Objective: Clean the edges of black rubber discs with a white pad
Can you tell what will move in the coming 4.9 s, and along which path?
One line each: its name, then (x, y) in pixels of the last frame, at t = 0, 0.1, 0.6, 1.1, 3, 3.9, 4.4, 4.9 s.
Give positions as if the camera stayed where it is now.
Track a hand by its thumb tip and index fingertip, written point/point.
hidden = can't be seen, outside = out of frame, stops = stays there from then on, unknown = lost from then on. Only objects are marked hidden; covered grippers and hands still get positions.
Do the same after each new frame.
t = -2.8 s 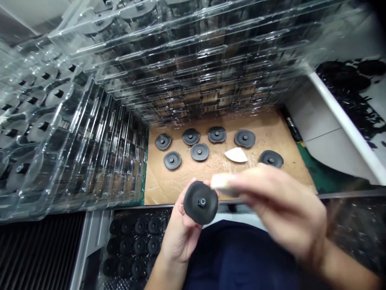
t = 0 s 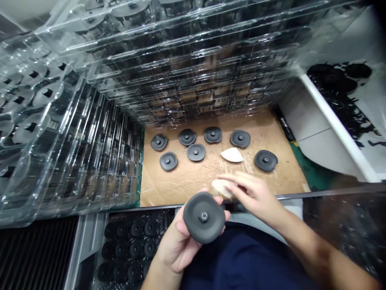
black rubber disc: (204, 217) (208, 220) (200, 212) (187, 194) hidden (214, 228) (207, 222) (202, 217)
white wedge-shaped pad: (222, 188) (209, 192) (211, 182) (213, 187) (197, 202) (233, 177) hidden hidden
left hand: (184, 225)/(208, 194) (191, 221)/(212, 193) (186, 223)/(202, 193) (170, 196)/(183, 176) unknown
right hand: (226, 189)/(214, 182) (226, 201)/(204, 191) (212, 179)/(198, 180) (214, 192)/(210, 179) (208, 229)/(187, 232) (236, 180)/(224, 174) (213, 215)/(190, 222) (205, 202)/(185, 207)

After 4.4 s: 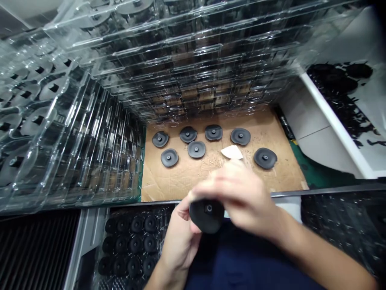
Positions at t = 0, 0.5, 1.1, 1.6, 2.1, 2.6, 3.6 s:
black rubber disc: (207, 214) (201, 210) (192, 197) (196, 202) (197, 200) (202, 214) (203, 203)
white wedge-shaped pad: hidden hidden (179, 202) (238, 186) (183, 211) (211, 178) (217, 201)
right hand: (212, 204)/(191, 211) (205, 193)/(186, 198) (207, 205)/(187, 197) (234, 186)/(224, 179) (204, 218)/(185, 220) (220, 178)/(205, 179) (222, 198)/(206, 198)

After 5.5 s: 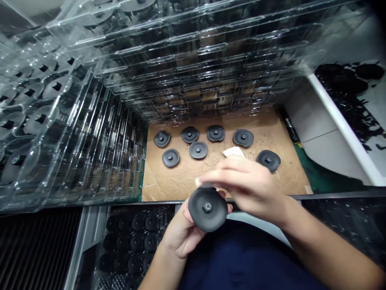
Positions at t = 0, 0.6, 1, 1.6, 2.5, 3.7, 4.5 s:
black rubber disc: (207, 209) (217, 202) (221, 203) (216, 184) (188, 190) (213, 255) (233, 217)
white wedge-shaped pad: (204, 183) (232, 175) (209, 191) (253, 188) hidden (200, 175) (200, 175)
left hand: (206, 208)/(213, 186) (201, 205)/(222, 183) (215, 199)/(224, 181) (216, 193)/(212, 165) (162, 187)/(186, 161) (235, 289)/(196, 185) (253, 250)/(226, 171)
right hand: (219, 183)/(201, 190) (242, 177)/(225, 172) (238, 192)/(213, 200) (257, 180)/(245, 176) (200, 177)/(191, 173) (232, 282)/(228, 278) (249, 224)/(245, 220)

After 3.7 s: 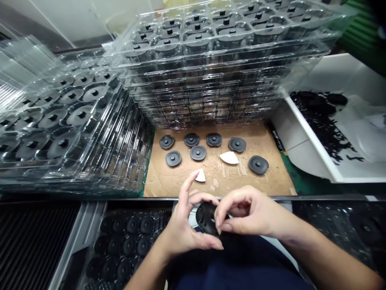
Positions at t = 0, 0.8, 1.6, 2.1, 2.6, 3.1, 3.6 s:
black rubber disc: (208, 219) (225, 197) (239, 197) (235, 194) (234, 199) (235, 202) (232, 195)
left hand: (224, 247)/(197, 172) (240, 225)/(220, 160) (255, 231)/(232, 161) (248, 223)/(225, 161) (246, 232)/(228, 167) (249, 235)/(231, 170) (244, 232)/(223, 165)
right hand: (221, 235)/(218, 227) (237, 203)/(234, 200) (252, 207)/(256, 200) (246, 194)/(247, 193) (243, 206)/(241, 201) (246, 211)/(249, 206) (252, 197)/(248, 198)

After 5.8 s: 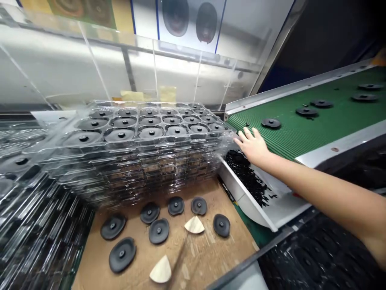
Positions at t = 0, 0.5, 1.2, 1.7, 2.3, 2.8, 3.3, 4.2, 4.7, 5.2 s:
white wedge-shaped pad: (161, 271) (161, 271) (161, 271) (156, 271) outside (202, 285) (194, 281) (184, 276) outside outside
black rubber disc: (247, 188) (236, 274) outside outside outside outside outside outside outside outside
right hand: (240, 149)/(236, 139) outside/(196, 263) (161, 274)/(158, 254) (143, 283)/(137, 276) outside (204, 284)/(191, 289) outside (186, 277)/(177, 274) outside outside/(160, 284)

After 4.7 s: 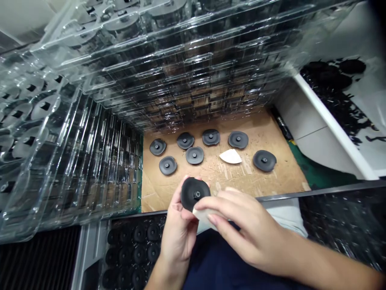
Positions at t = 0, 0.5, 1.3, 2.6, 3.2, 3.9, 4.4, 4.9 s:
white wedge-shaped pad: (205, 216) (210, 207) (219, 195) (213, 200) (220, 187) (220, 197) (203, 210) (220, 184)
black rubber disc: (196, 196) (196, 194) (197, 190) (205, 212) (203, 204) (208, 215) (212, 225) (197, 208)
left hand: (206, 203)/(194, 176) (207, 205)/(201, 180) (186, 197)/(187, 171) (202, 206)/(203, 180) (186, 211)/(201, 184) unknown
right hand: (202, 207)/(187, 203) (205, 200)/(186, 189) (227, 190)/(211, 185) (229, 207)/(205, 210) (220, 192)/(212, 181) (214, 217)/(203, 222) (217, 211)/(198, 227) (223, 183)/(214, 182)

